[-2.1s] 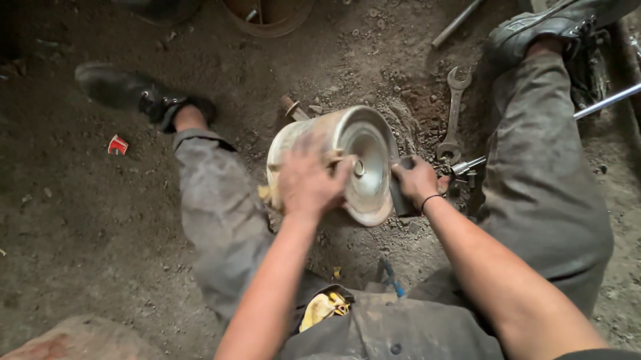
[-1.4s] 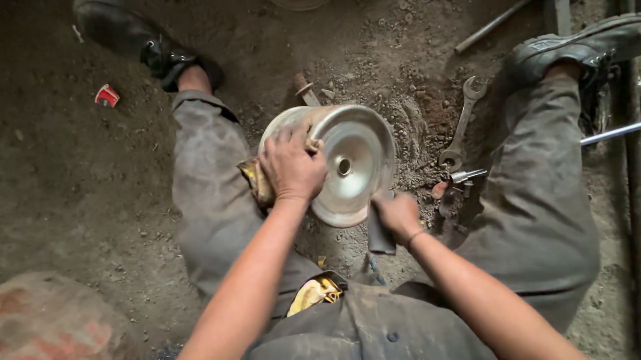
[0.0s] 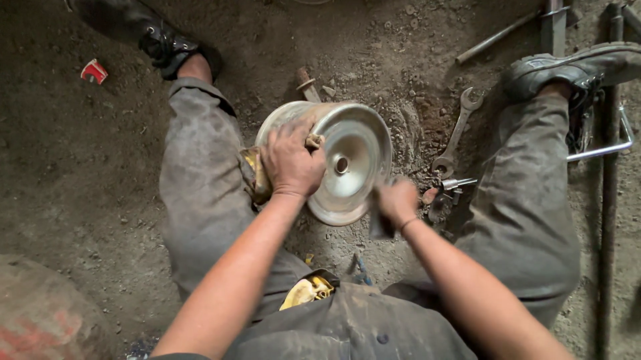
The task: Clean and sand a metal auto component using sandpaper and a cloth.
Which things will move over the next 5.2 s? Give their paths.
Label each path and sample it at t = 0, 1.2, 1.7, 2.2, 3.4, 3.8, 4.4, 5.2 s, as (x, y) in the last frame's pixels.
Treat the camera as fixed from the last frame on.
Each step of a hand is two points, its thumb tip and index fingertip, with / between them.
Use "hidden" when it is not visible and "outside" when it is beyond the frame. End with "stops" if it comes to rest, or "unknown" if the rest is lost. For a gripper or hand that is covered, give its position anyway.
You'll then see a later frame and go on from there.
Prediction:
dark grey sandpaper piece: (381, 218) (393, 214) (396, 215) (395, 222) (392, 233) (387, 235) (381, 246) (385, 238)
left hand: (320, 143)/(315, 118) (321, 147)/(317, 120) (320, 148)/(317, 119) (321, 150)/(313, 124) (323, 151)/(321, 125) (324, 151)/(317, 122) (325, 150)/(319, 128) (327, 155)/(323, 128)
right hand: (377, 180)/(388, 186) (377, 180)/(389, 179) (378, 178)/(393, 184) (368, 199)/(383, 198) (367, 201)/(381, 202) (365, 207)/(376, 205) (360, 213)/(375, 210) (364, 202)/(378, 204)

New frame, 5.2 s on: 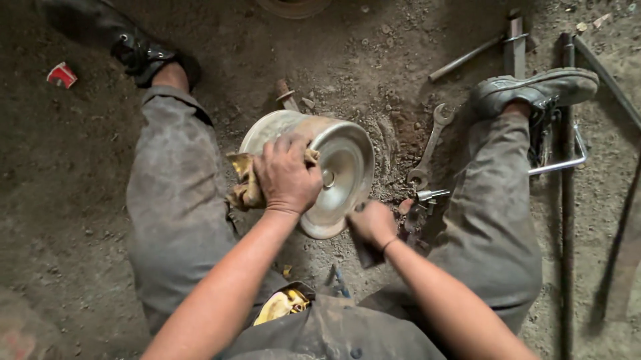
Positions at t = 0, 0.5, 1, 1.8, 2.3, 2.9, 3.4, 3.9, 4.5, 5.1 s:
round metal drum component: (314, 172) (315, 176) (308, 171) (311, 170) (312, 171) (315, 171) (341, 180) (330, 159) (317, 149) (319, 144)
dirty yellow cloth: (244, 183) (247, 187) (251, 191) (251, 190) (247, 184) (248, 180) (265, 153) (232, 132) (240, 114) (283, 186)
dark grey sandpaper piece: (366, 246) (371, 234) (366, 224) (372, 212) (389, 199) (375, 241) (384, 234) (370, 213) (361, 204) (355, 201)
left hand: (311, 163)/(308, 137) (310, 162)/(306, 140) (315, 164)/(307, 139) (313, 164)/(307, 138) (310, 160)/(302, 135) (314, 154)/(306, 132) (337, 164)/(340, 146) (309, 113)/(294, 108) (252, 120)/(249, 101) (315, 193)/(299, 181)
right hand: (346, 210)/(358, 212) (358, 205)/(369, 206) (360, 183)/(372, 193) (366, 173)/(379, 178) (375, 164)/(392, 167) (351, 216)/(353, 210) (373, 201)/(379, 200) (356, 174)/(369, 173) (344, 165)/(359, 164) (338, 163)/(354, 163)

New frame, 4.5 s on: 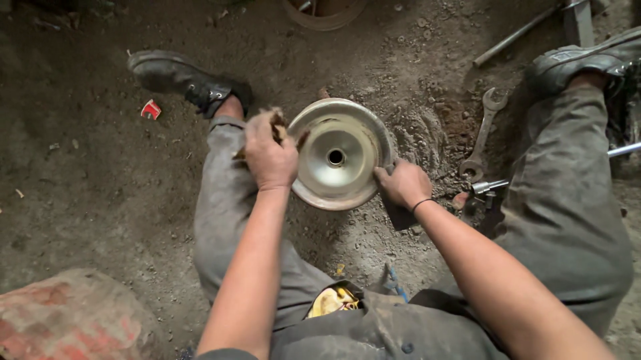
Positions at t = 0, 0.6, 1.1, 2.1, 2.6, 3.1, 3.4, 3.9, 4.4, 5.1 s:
round metal drum component: (337, 156) (340, 151) (324, 291) stops
dirty yellow cloth: (272, 130) (319, 194) (387, 238) outside (417, 294) (418, 243) (427, 295) (326, 228) (498, 229) (352, 318)
dark grey sandpaper piece: (397, 208) (391, 205) (467, 227) (532, 352) (403, 302) (364, 252) (280, 187) (274, 186) (276, 188) (367, 232)
left hand: (283, 134)/(279, 118) (350, 199)/(334, 188) (394, 237)/(388, 223) outside/(437, 347) (386, 323)/(367, 284) (371, 285)/(356, 253) (292, 210)/(288, 203) (275, 205)/(293, 193) (280, 204)/(296, 199) (369, 255)/(369, 247)
right hand: (376, 169)/(393, 167) (371, 168)/(389, 167) (460, 192)/(465, 199) (562, 344)/(552, 326) (437, 290)/(432, 284) (427, 254)/(426, 240) (417, 296)/(429, 275) (326, 229)/(344, 209) (419, 262)/(442, 246) (379, 291)/(362, 276)

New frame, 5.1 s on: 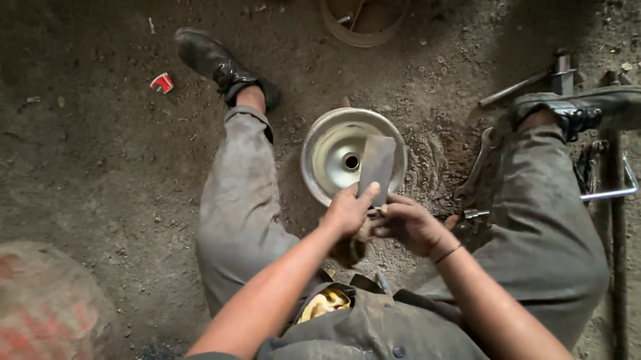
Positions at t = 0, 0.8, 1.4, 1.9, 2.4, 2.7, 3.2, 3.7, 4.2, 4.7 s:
round metal drum component: (353, 159) (353, 159) (353, 159) (360, 163) (378, 188) (395, 184) (390, 188) (386, 186) (383, 187) (381, 188)
dirty yellow cloth: (351, 247) (335, 228) (368, 244) (311, 195) (361, 242) (366, 241) (360, 246) stops
dark grey sandpaper piece: (377, 169) (401, 237) (389, 244) (396, 190) (424, 186) (407, 239) (402, 247) (401, 245) (407, 233) (402, 251)
left hand: (378, 184)/(373, 188) (386, 260)/(380, 246) (375, 244)/(380, 219) (341, 143)/(317, 122) (373, 200)/(349, 195) (373, 188)/(355, 169) (366, 196)/(359, 164) (367, 197)/(361, 166) (366, 196)/(359, 165) (363, 195)/(355, 164)
right hand: (388, 206)/(371, 199) (402, 204)/(392, 205) (398, 234)/(389, 226) (386, 193)/(404, 177) (416, 188)/(432, 177) (405, 229)/(427, 226) (404, 235)/(414, 236) (404, 234)/(410, 237) (410, 219)/(412, 224) (404, 238)/(405, 238)

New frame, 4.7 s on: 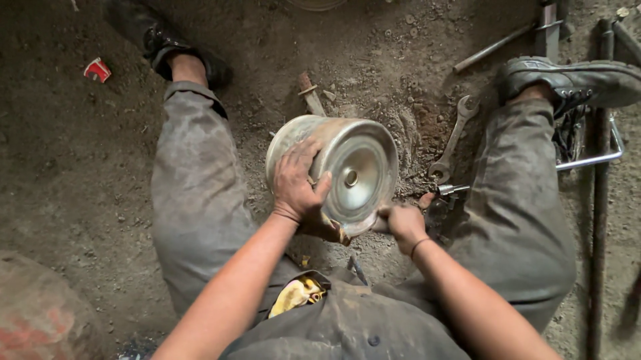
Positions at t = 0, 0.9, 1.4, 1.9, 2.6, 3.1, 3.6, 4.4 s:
dark grey sandpaper piece: (382, 222) (381, 223) (387, 208) (371, 229) (365, 237) (362, 239) (372, 222) (415, 180)
right hand: (383, 209)/(385, 207) (378, 209)/(378, 211) (386, 195)/(386, 195) (371, 216)/(371, 224) (362, 222)/(363, 230) (359, 226)/(357, 231) (374, 210)/(383, 215) (410, 168)/(419, 172)

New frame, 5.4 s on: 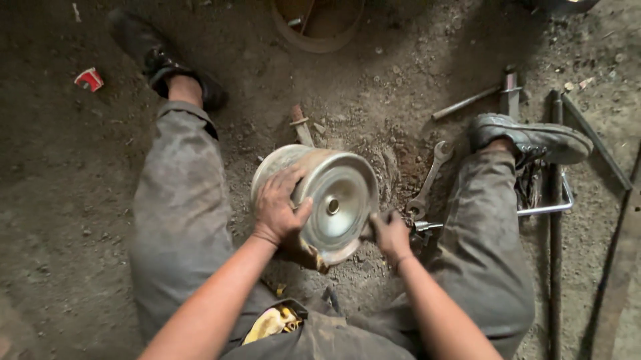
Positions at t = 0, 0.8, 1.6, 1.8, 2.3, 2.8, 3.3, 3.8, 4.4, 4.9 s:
dark grey sandpaper piece: (370, 229) (365, 165) (376, 187) (373, 225) (364, 243) (361, 250) (367, 233) (377, 222) stops
right hand: (373, 215)/(380, 218) (359, 162)/(370, 157) (369, 177)/(380, 174) (371, 217)/(384, 213) (364, 228)/(378, 229) (361, 232)/(371, 237) (363, 222)/(380, 229) (371, 216)/(386, 219) (371, 209)/(387, 207) (372, 207)/(388, 212)

